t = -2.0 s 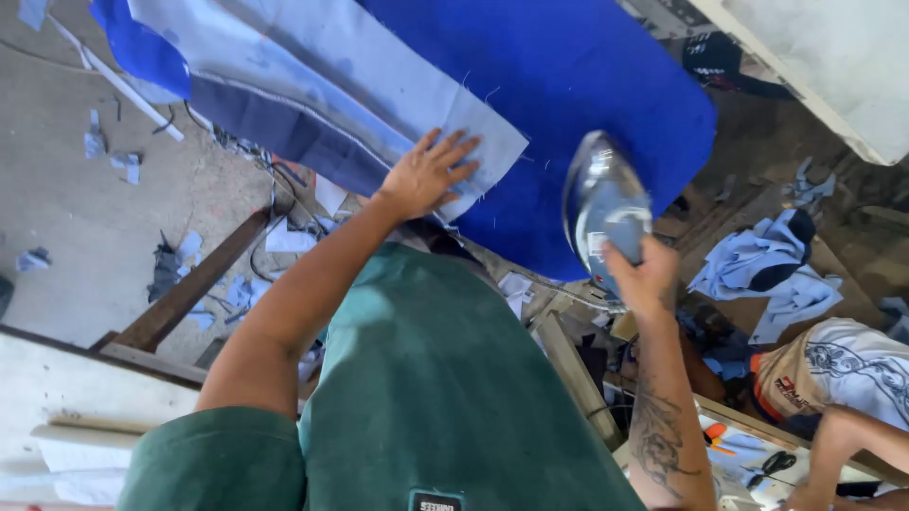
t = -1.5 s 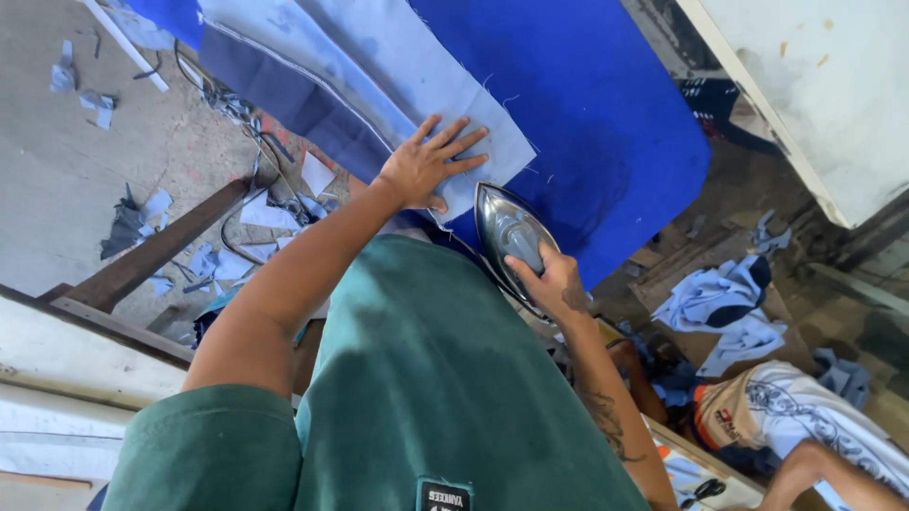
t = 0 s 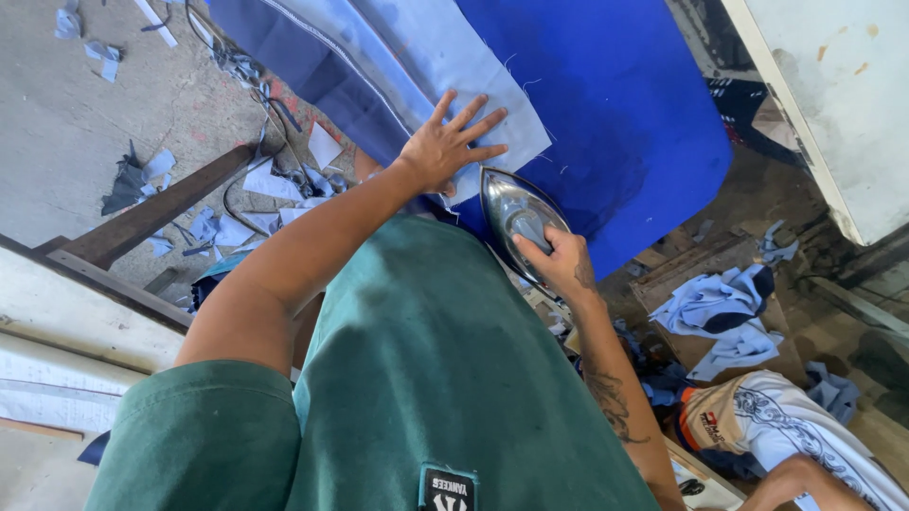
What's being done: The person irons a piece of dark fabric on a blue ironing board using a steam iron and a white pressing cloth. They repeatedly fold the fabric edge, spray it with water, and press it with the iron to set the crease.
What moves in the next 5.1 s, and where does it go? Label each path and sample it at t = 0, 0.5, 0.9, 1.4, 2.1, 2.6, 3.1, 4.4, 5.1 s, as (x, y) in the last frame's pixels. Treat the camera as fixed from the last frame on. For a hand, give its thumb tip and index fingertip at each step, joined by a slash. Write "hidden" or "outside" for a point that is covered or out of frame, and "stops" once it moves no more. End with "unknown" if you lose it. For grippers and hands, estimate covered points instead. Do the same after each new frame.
steam iron with blue-grey handle: (524, 226) (521, 220) (506, 203) (492, 185) (470, 158) (457, 139) (445, 123) (418, 85) (400, 61)
light blue and navy fabric piece: (391, 64) (394, 69) (390, 66) (388, 62) (384, 53) (376, 35) (373, 33) (361, 15) (353, 7)
left hand: (449, 199)/(511, 145) (440, 149)/(472, 108) (437, 149)/(471, 108) (419, 114)/(453, 65) (403, 70)/(433, 41) (374, 47)/(404, 4) (355, 24)/outside outside outside
right hand: (516, 238)/(543, 260) (512, 241)/(526, 256) (496, 224)/(511, 241) (485, 209)/(508, 230) (466, 186)/(488, 206) (452, 168)/(474, 189) (441, 153)/(464, 173) (418, 121)/(443, 138) (400, 94)/(422, 112)

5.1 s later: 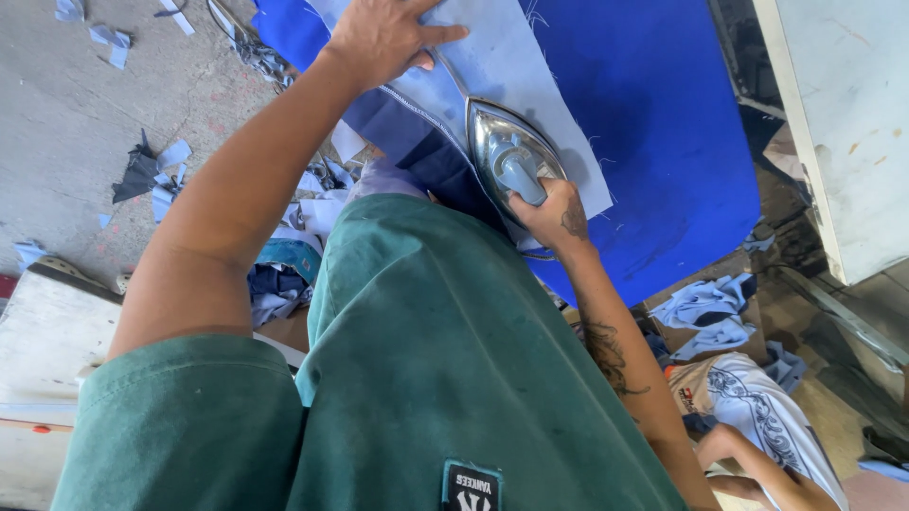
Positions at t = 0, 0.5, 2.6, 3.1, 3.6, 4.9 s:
steam iron with blue-grey handle: (513, 163) (505, 145) (506, 158) (508, 156) (614, 306) (619, 302)
light blue and navy fabric piece: (462, 97) (456, 85) (450, 88) (454, 86) hidden (492, 150)
left hand: (429, 59)/(469, 22) (430, 61)/(470, 21) (415, 53)/(466, 13) (408, 56)/(470, 11) unknown
right hand: (512, 193)/(529, 209) (505, 179)/(521, 193) (506, 190)/(520, 196) (508, 187)/(520, 186) (605, 328)/(617, 334) (619, 324)/(614, 337)

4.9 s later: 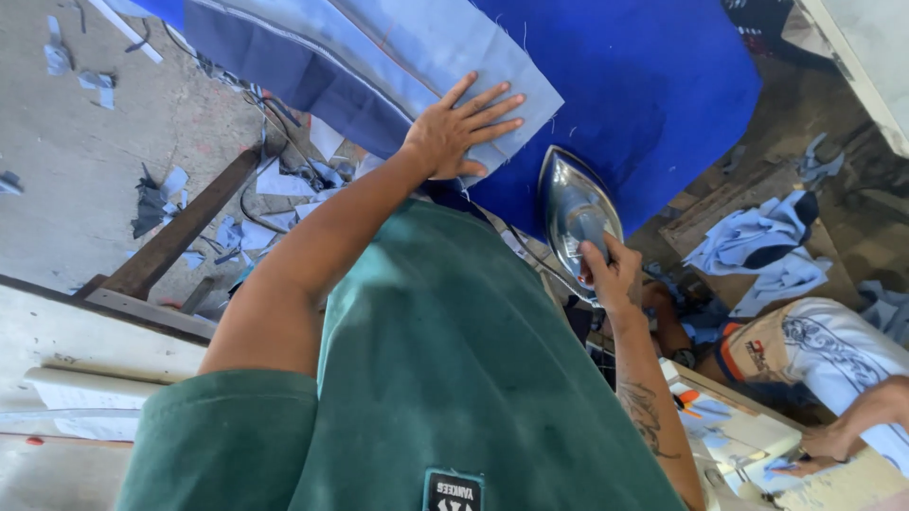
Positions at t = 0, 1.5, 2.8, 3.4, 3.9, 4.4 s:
steam iron with blue-grey handle: (579, 220) (520, 179) (479, 139) (418, 83) (378, 40) outside
light blue and navy fabric piece: (384, 64) (395, 60) (372, 40) (348, 10) outside outside
left hand: (490, 177)/(527, 121) (432, 80)/(435, 17) (324, 37)/outside (298, 1)/outside outside (276, 5)/outside
right hand: (582, 245)/(584, 266) (520, 193)/(552, 224) (472, 150)/(516, 180) (412, 92)/(457, 136) (368, 52)/(423, 90) (319, 8)/(376, 55)

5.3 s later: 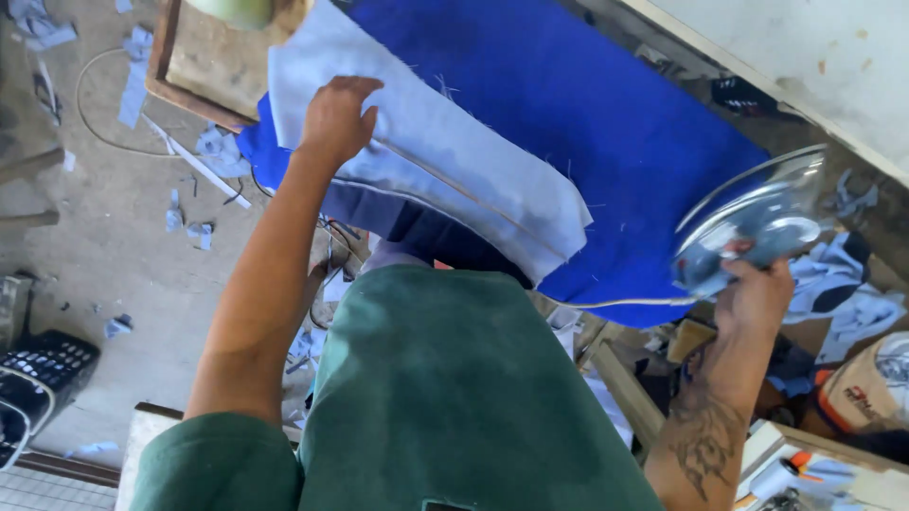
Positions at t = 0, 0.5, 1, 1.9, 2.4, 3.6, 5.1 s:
steam iron with blue-grey handle: (748, 227) (726, 267) (733, 259) stops
light blue and navy fabric piece: (426, 163) (421, 156) (420, 157) (527, 155) (489, 172) (468, 175) (493, 164)
left hand: (375, 110)/(382, 86) (511, 187)/(533, 173) (547, 232)/(553, 216) (412, 107)/(389, 111) (345, 173)/(325, 164) (295, 184)/(297, 203) (342, 152)/(319, 170)
right hand: (717, 258)/(747, 245) (662, 258)/(679, 276) (587, 319)/(618, 313) (489, 260)/(490, 254) (528, 232)/(546, 238) (569, 220)/(570, 225) (565, 243)/(566, 254)

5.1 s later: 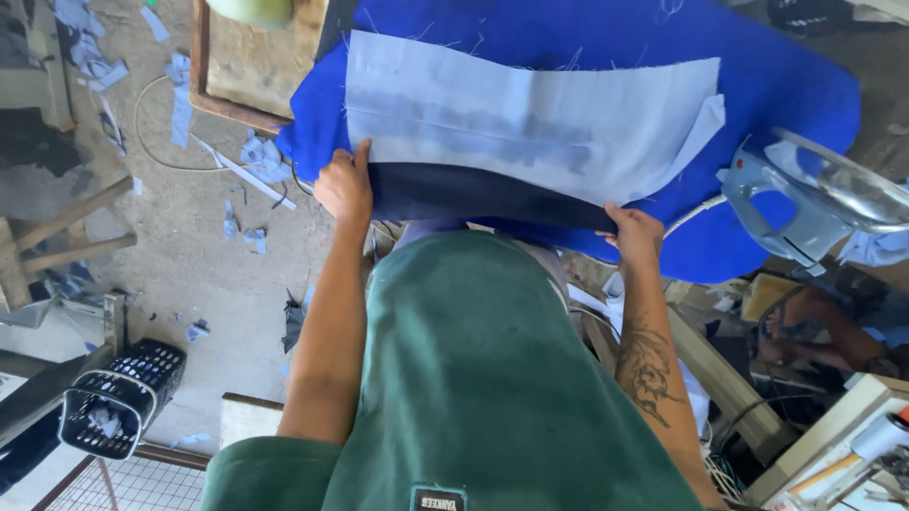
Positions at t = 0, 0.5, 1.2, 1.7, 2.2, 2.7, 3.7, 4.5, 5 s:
left hand: (368, 146)/(349, 167) (378, 151)/(358, 163) (376, 180)/(356, 188) (479, 198)/(488, 160) (404, 169)/(379, 149) (367, 172)/(358, 181) (432, 152)/(422, 110) (295, 76)/(210, 69) (392, 44)/outside
right hand: (604, 207)/(606, 218) (598, 203)/(605, 216) (598, 213)/(614, 221) (508, 212)/(513, 178) (514, 219)/(524, 175) (513, 218)/(521, 176) (634, 116)/(646, 118) (562, 226)/(594, 186) (587, 256)/(577, 240)

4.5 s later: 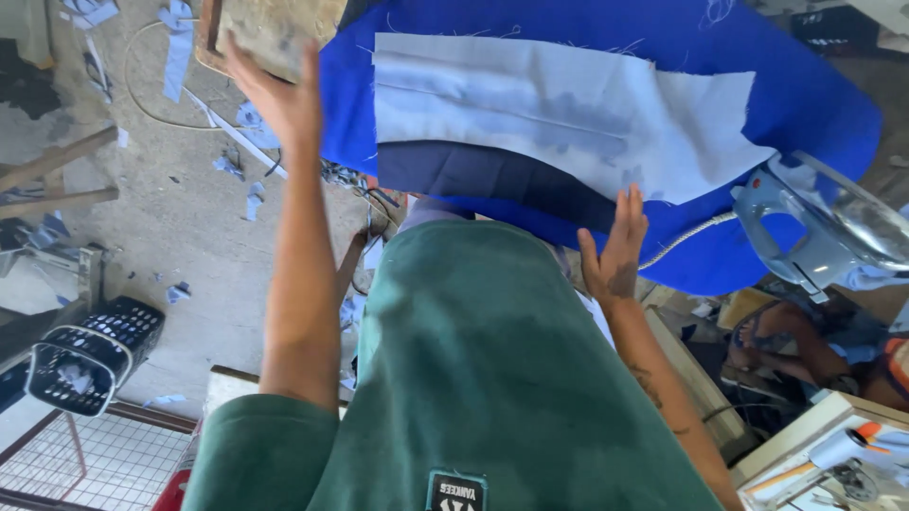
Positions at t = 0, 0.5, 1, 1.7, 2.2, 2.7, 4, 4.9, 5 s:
spray bottle with green and white nozzle: hidden hidden (534, 169) (703, 322) (696, 315) (679, 298) (569, 249) (489, 218) (488, 211)
left hand: (320, 38)/(228, 20) (432, 16)/outside (554, 221)/(523, 167) (618, 307)/(599, 284) (465, 308)/(458, 308) (457, 272)/(454, 272) (384, 137)/(374, 148) (406, 190)/(394, 182) (406, 190)/(392, 182)
right hand: (583, 228)/(621, 191) (603, 262)/(595, 244) (584, 265)/(643, 192) (692, 309)/(676, 283) (686, 305)/(676, 287) (669, 286)/(659, 271) (556, 249)/(548, 230) (492, 220)/(476, 207) (490, 217)/(473, 204)

